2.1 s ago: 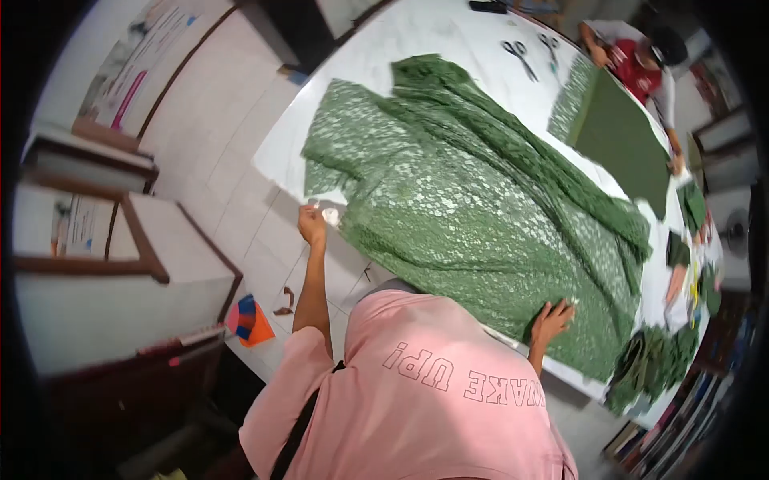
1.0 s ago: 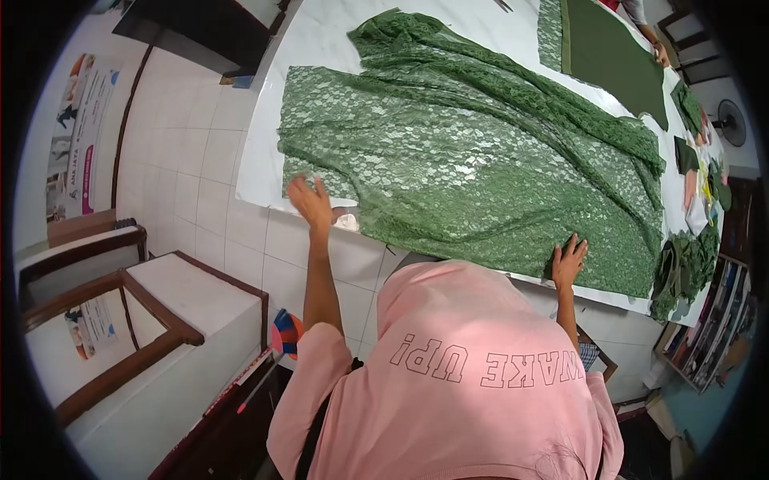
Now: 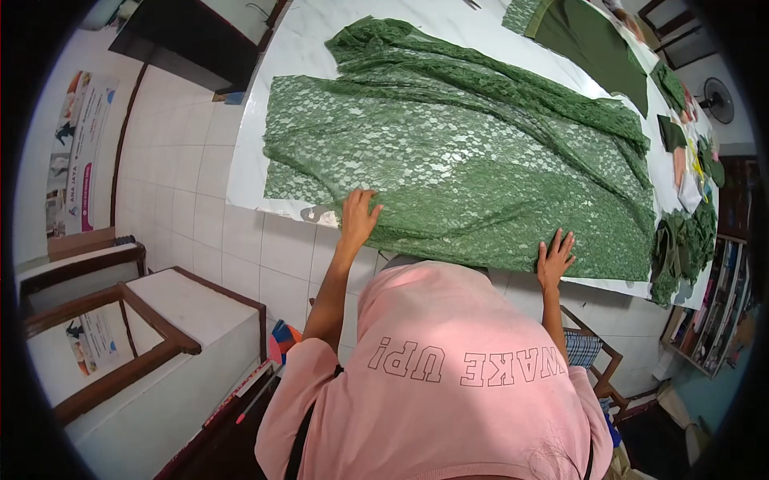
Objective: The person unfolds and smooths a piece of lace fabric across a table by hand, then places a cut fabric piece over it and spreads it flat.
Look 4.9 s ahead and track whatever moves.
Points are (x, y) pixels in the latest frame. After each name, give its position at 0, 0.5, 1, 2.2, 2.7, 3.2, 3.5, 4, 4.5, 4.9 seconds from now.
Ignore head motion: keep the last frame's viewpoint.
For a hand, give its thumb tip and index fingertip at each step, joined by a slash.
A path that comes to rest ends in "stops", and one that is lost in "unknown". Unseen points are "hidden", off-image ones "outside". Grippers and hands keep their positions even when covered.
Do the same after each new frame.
green lace fabric: (469, 156) (471, 163) (462, 161) (461, 150) (433, 126) (424, 108) (413, 86) (505, 121) (607, 201) (607, 201)
left hand: (377, 202)/(373, 195) (377, 193)/(373, 188) (375, 171)/(371, 162) (352, 195)/(340, 185) (366, 71)/(361, 68) (389, 33)/(369, 24) (368, 104)/(339, 93) (299, 186)/(275, 186) (344, 194)/(321, 183) unknown
right hand: (546, 243)/(562, 230) (491, 173)/(491, 161) (496, 160)/(499, 152) unknown

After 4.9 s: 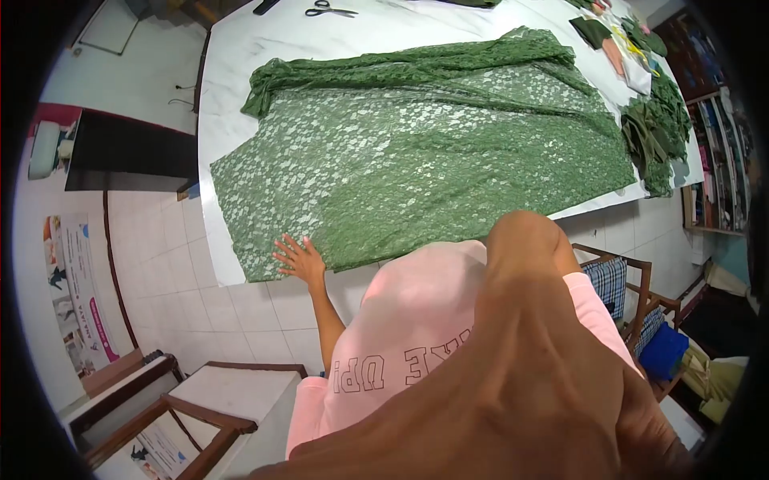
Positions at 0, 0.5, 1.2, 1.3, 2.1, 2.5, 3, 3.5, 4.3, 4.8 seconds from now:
green lace fabric: (411, 146) (411, 146) (411, 146) (411, 146) (538, 124) (608, 99) (519, 105) (447, 134) (486, 97) (623, 95)
right hand: (570, 201)/(360, 93) (593, 280)/(396, 195) (488, 240)/(331, 225) (421, 183)/(366, 181) (605, 154)/(612, 143) (609, 157)/(615, 144) (581, 124)/(586, 110) (581, 123)/(585, 109) (568, 152)/(574, 132) (557, 157)/(567, 140)

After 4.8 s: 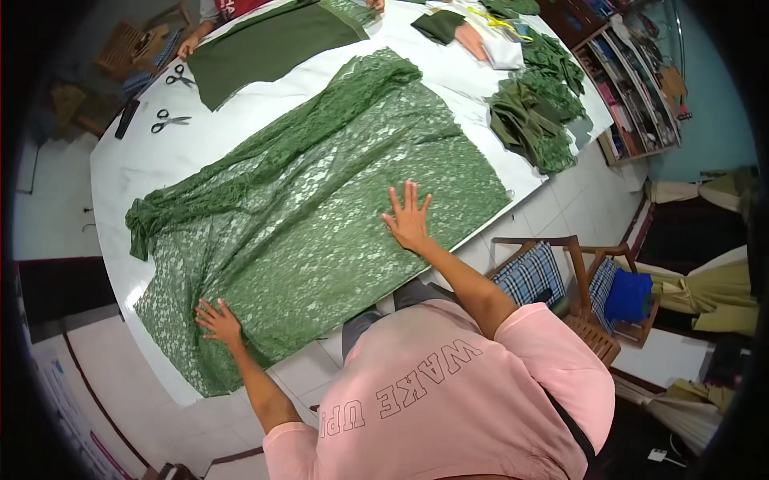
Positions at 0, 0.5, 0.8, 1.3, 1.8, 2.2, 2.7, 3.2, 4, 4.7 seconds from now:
green lace fabric: (312, 216) (333, 197) (344, 197) (361, 197) (364, 193) (327, 192) (336, 173) (352, 185) (340, 218) (359, 188)
left hand: (221, 301)/(201, 299) (302, 273)/(275, 269) unknown
right hand: (386, 214)/(394, 188) (442, 165)/(449, 144) unknown

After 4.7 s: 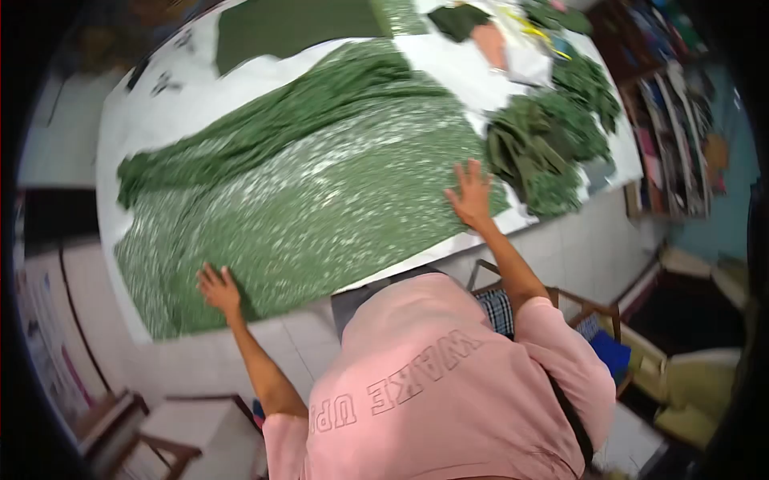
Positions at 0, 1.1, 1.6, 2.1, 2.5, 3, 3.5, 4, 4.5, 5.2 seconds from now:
green lace fabric: (312, 186) (294, 183) stops
olive green cut fabric piece: (526, 142) (350, 206) (354, 210) (346, 247) (336, 252) (291, 218) (324, 226) (368, 197) (363, 197) (359, 201)
left hand: (224, 269)/(205, 266) (316, 223)/(342, 213) (338, 247)/(341, 240) (356, 229)/(346, 215) (352, 245)/(349, 247) (177, 321)/(171, 269) (241, 262)/(234, 255) (256, 259)/(251, 250) (286, 263)/(278, 259) (267, 268)/(253, 261)
right hand: (449, 192)/(459, 165) (384, 284)/(384, 277) (396, 170)/(400, 166) (373, 208)/(369, 205) (439, 194)/(443, 171) (435, 178)/(405, 186) (447, 217)/(445, 208) (471, 134)/(467, 126) (469, 161)/(479, 153) (492, 171)/(493, 168)

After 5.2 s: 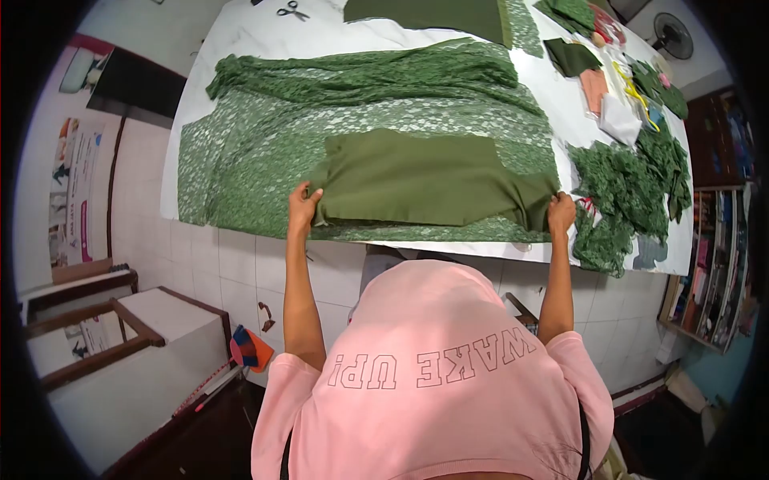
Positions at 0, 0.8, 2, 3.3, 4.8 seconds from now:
olive green cut fabric piece: (427, 180) (427, 192) (422, 196) (419, 195) (395, 180)
left hand: (321, 188)/(311, 179) (327, 207)/(318, 198) (315, 180)/(308, 178) (312, 191)/(304, 188) (325, 146)/(310, 130)
right hand: (555, 197)/(557, 196) (555, 192)/(559, 197) (548, 200)/(554, 199) (538, 190)/(544, 190) unknown

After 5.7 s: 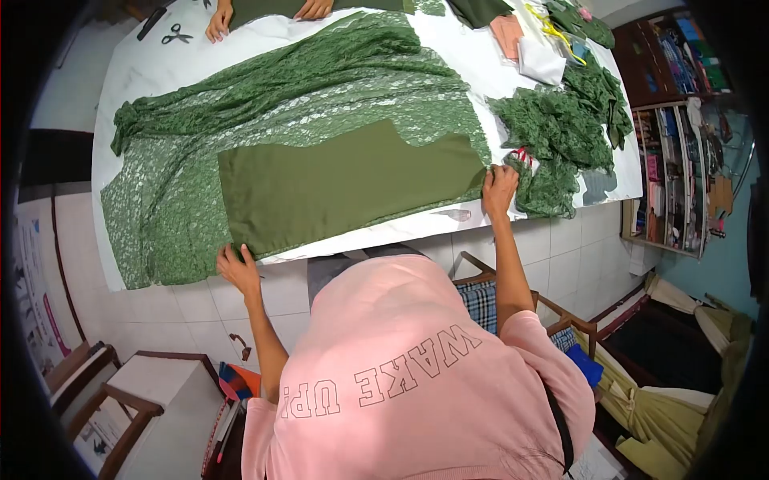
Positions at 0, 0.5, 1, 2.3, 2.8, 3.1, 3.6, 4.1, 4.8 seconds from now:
green lace fabric: (294, 132) (294, 132) (294, 132) (294, 132) (294, 132) (287, 128) (270, 136) stops
olive green cut fabric piece: (346, 186) (347, 185) (346, 186) (332, 182) (338, 175) (338, 174) (333, 174) (334, 176) (339, 182)
left hand: (244, 247)/(228, 242) (248, 245)/(231, 245) (247, 244)/(230, 242) (231, 235)/(223, 233) (244, 244)/(231, 239) (248, 243)/(238, 241) (240, 226)/(238, 226) (246, 233)/(238, 230) (249, 243)/(241, 240)
right hand: (489, 174)/(495, 166) (476, 168)/(483, 159) (463, 144)/(469, 137) (467, 146)/(473, 142) (477, 133)/(478, 132) (455, 162)/(461, 166) (432, 165)/(442, 169) (442, 170)/(446, 176) (444, 185)/(447, 185)

